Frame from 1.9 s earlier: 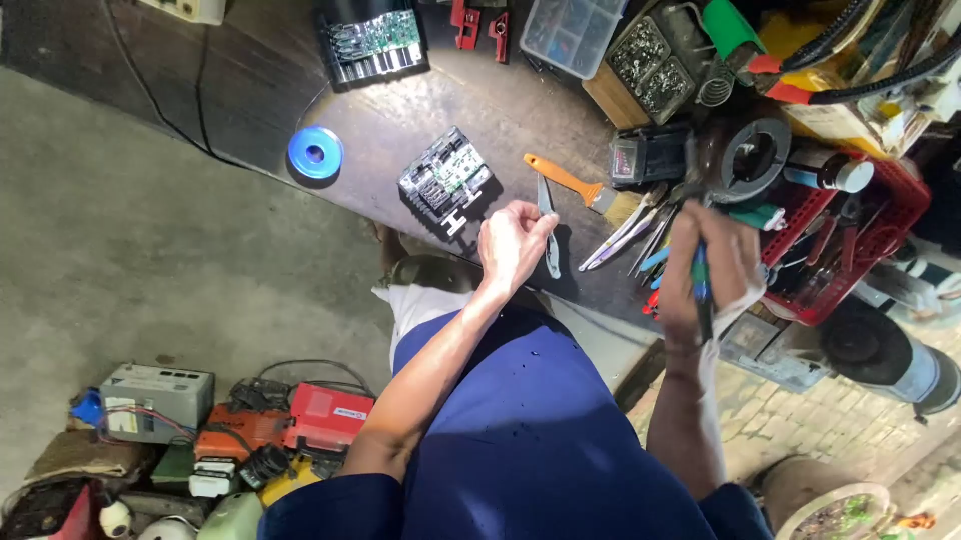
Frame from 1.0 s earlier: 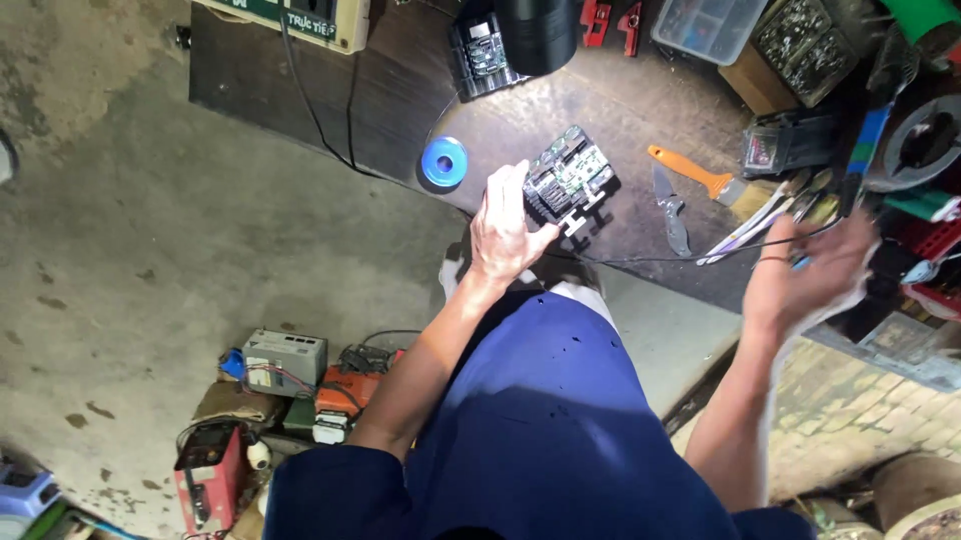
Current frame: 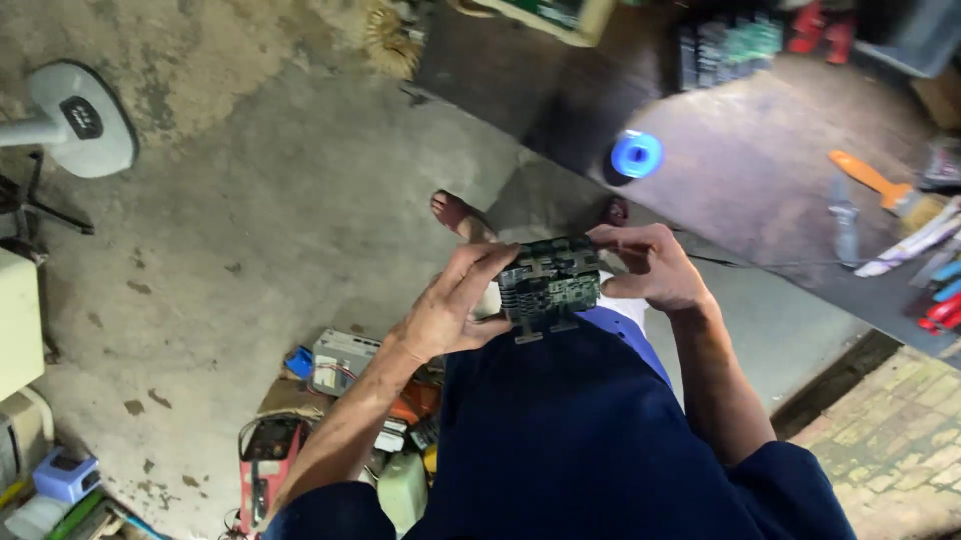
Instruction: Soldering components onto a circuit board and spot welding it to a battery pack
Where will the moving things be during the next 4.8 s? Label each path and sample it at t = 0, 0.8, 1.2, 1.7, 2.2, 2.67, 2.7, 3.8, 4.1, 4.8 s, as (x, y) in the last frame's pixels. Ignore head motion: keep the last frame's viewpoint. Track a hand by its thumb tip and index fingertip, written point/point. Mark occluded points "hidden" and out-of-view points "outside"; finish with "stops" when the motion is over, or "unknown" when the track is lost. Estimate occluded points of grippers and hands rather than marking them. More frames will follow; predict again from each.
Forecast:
battery pack with circuit board: (550, 280) (21, 19) outside hidden hidden hidden hidden hidden hidden hidden
left hand: (517, 314)/(516, 251) outside outside unknown
right hand: (605, 292)/(595, 251) outside outside unknown

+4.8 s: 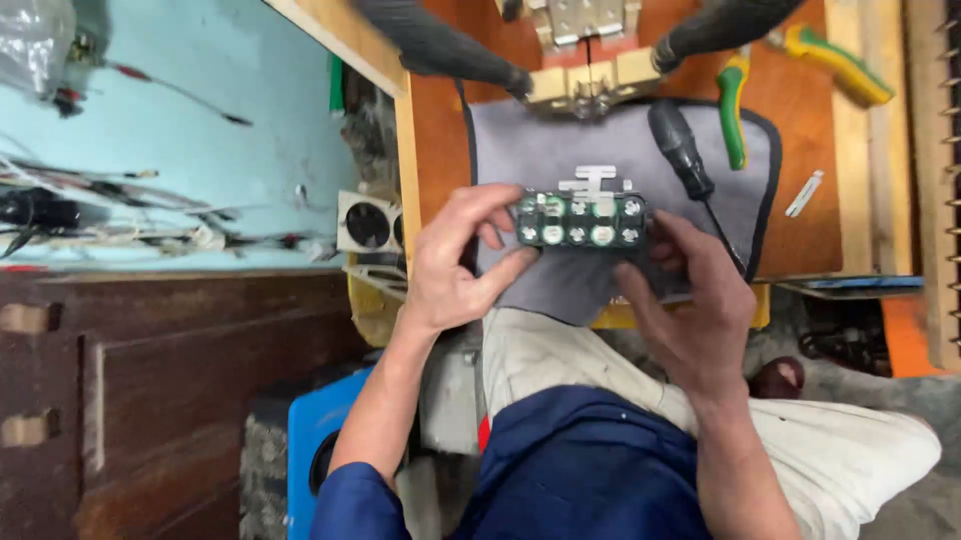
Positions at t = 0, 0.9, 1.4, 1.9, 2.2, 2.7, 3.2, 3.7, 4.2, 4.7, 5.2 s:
battery pack with circuit board: (580, 219) (570, 223) (550, 226) (535, 229) (537, 230) (539, 227) (547, 224) (555, 225) (569, 222) (555, 223) (556, 224)
left hand: (532, 250)/(511, 190) (508, 259)/(520, 229) (498, 261)/(525, 240) (501, 257)/(496, 240) (480, 253)/(501, 245) (478, 245)/(486, 207) (501, 212)/(503, 213) (500, 209)/(514, 207) (518, 208)/(515, 209) (477, 215)/(476, 195) (573, 248)/(491, 197)
right hand: (623, 262)/(662, 215) (619, 259)/(652, 222) (553, 268)/(578, 244) (544, 232)/(558, 210) (537, 225)/(570, 175) (531, 235)/(561, 184) (536, 236)/(569, 185) (537, 228)/(543, 207) (542, 226)/(553, 206) (533, 225)/(546, 209) (582, 203)/(609, 135)

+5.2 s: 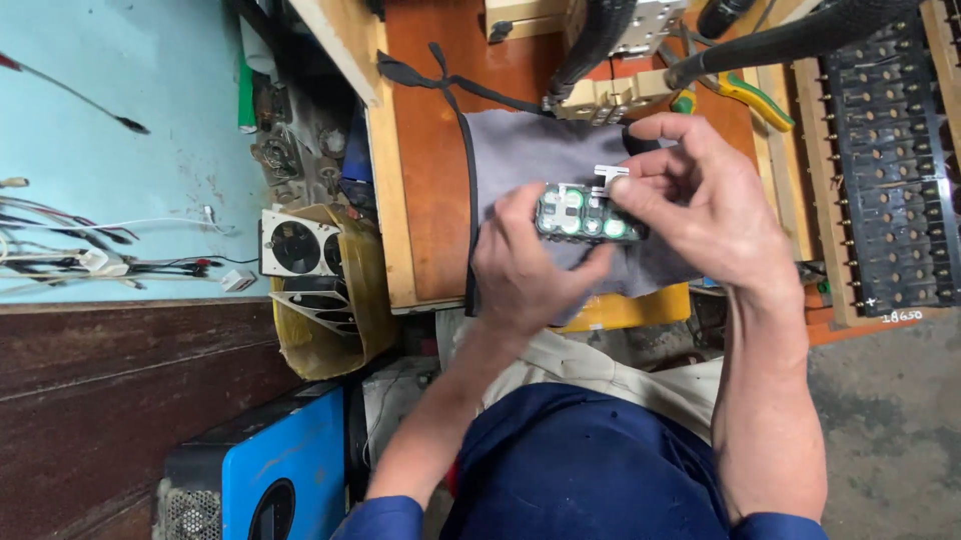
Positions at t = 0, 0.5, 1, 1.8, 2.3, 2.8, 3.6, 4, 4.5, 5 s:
battery pack with circuit board: (590, 213) (587, 209) (584, 220) (630, 200) (593, 202) stops
left hand: (605, 235)/(534, 187) (557, 223)/(553, 155) (498, 257)/(480, 225) (532, 272)/(514, 219) (595, 281)/(555, 151) (591, 260)/(583, 167) (590, 258)/(585, 175) (592, 262)/(588, 169) (575, 263)/(600, 169) (599, 257)/(603, 165)
right hand: (616, 192)/(634, 133) (625, 263)/(648, 177) (569, 264)/(649, 186) (591, 228)/(699, 221) (571, 268)/(677, 210) (606, 142)/(612, 121) (598, 159)/(599, 129) (594, 160)/(600, 132) (598, 157)/(597, 135) (586, 146)/(598, 133)

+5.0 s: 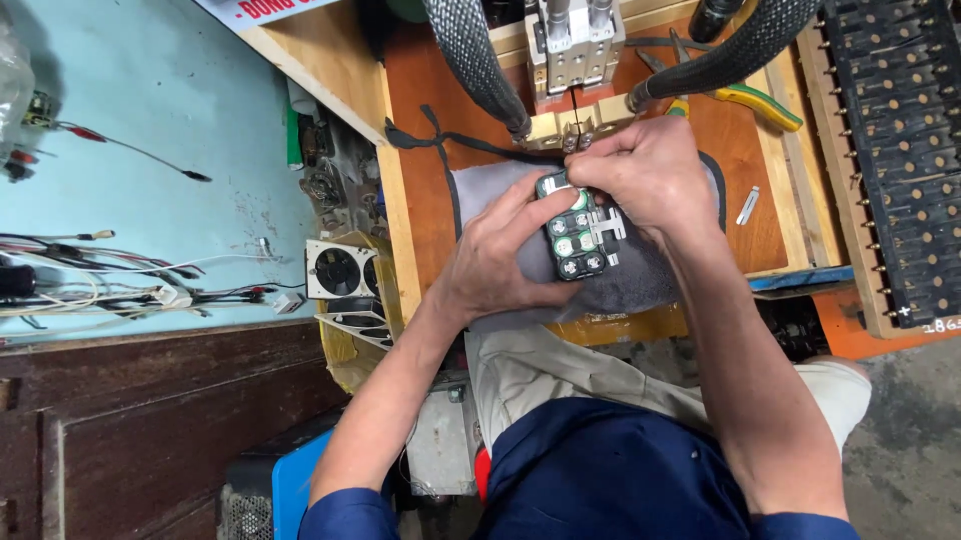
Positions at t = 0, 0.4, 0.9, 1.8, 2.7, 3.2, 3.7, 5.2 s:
battery pack with circuit board: (572, 226) (572, 226) (569, 225) (568, 226) (564, 223) (564, 224) (564, 223) (550, 207)
black-handled screwdriver: hidden hidden (656, 202) (735, 302) (632, 269) (628, 271) (617, 273) (591, 257)
left hand: (585, 278)/(576, 191) (580, 281)/(574, 190) (575, 276)/(564, 194) (576, 279)/(562, 195) (571, 280)/(568, 194) (568, 281)/(569, 194) (569, 283)/(569, 196) (566, 272)/(545, 157)
right hand: (562, 172)/(575, 158) (571, 171)/(575, 152) (659, 167)/(691, 147) (692, 295)/(708, 265) (576, 240)/(608, 232) (565, 240)/(600, 231) (558, 243)/(591, 232) (551, 217)/(575, 217)

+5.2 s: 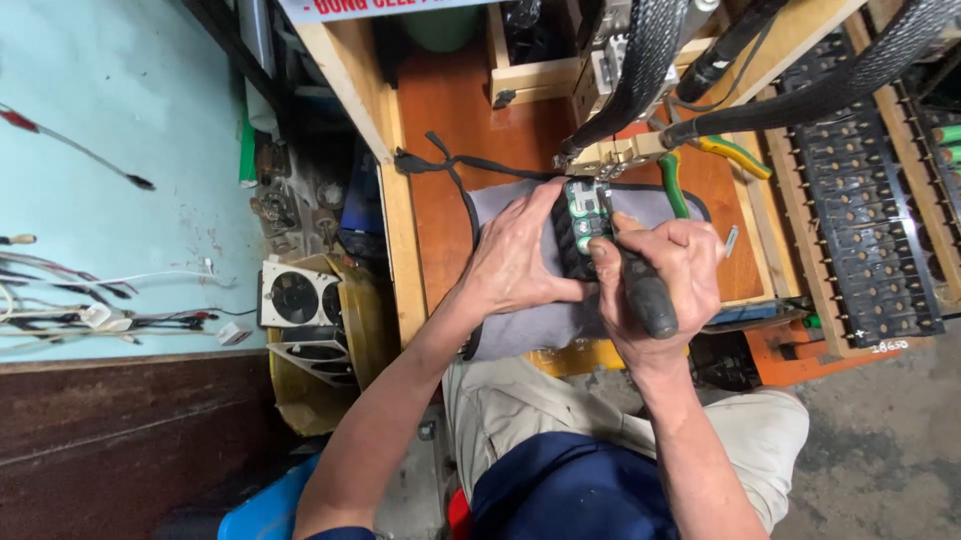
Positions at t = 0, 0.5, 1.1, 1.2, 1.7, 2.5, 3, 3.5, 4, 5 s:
battery pack with circuit board: (584, 228) (582, 224) (585, 222) (586, 221) (585, 223) (617, 202) (594, 214) (589, 218) stops
left hand: (588, 293)/(571, 183) (584, 288)/(573, 182) (590, 287)/(572, 184) (591, 286)/(572, 184) (588, 287)/(572, 186) (564, 222)/(576, 201) (592, 271)/(579, 181) (589, 288)/(571, 178) stops
right hand: (600, 234)/(621, 235) (594, 230)/(615, 235) (596, 230)/(620, 236) (599, 229)/(621, 234) (598, 229)/(621, 233) (641, 238)/(630, 224) (606, 229)/(617, 233) stops

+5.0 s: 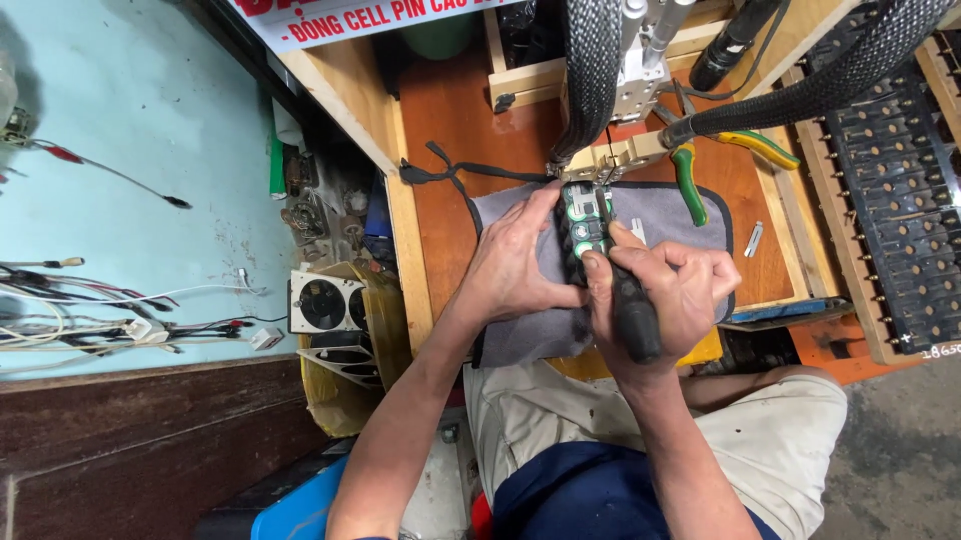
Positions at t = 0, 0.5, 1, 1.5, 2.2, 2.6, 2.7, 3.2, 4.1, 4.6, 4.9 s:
black-handled screwdriver: (629, 294) (640, 288) (662, 270) (663, 269) (648, 282) (646, 276) (648, 281) (648, 293) (640, 294) stops
right hand: (597, 245)/(615, 251) (600, 243)/(621, 249) (619, 213)/(636, 233) (621, 220)/(639, 228) (613, 231)/(628, 243) (611, 225)/(631, 246) (616, 224)/(632, 254) (613, 241)/(630, 256) (603, 234)/(617, 249) stops

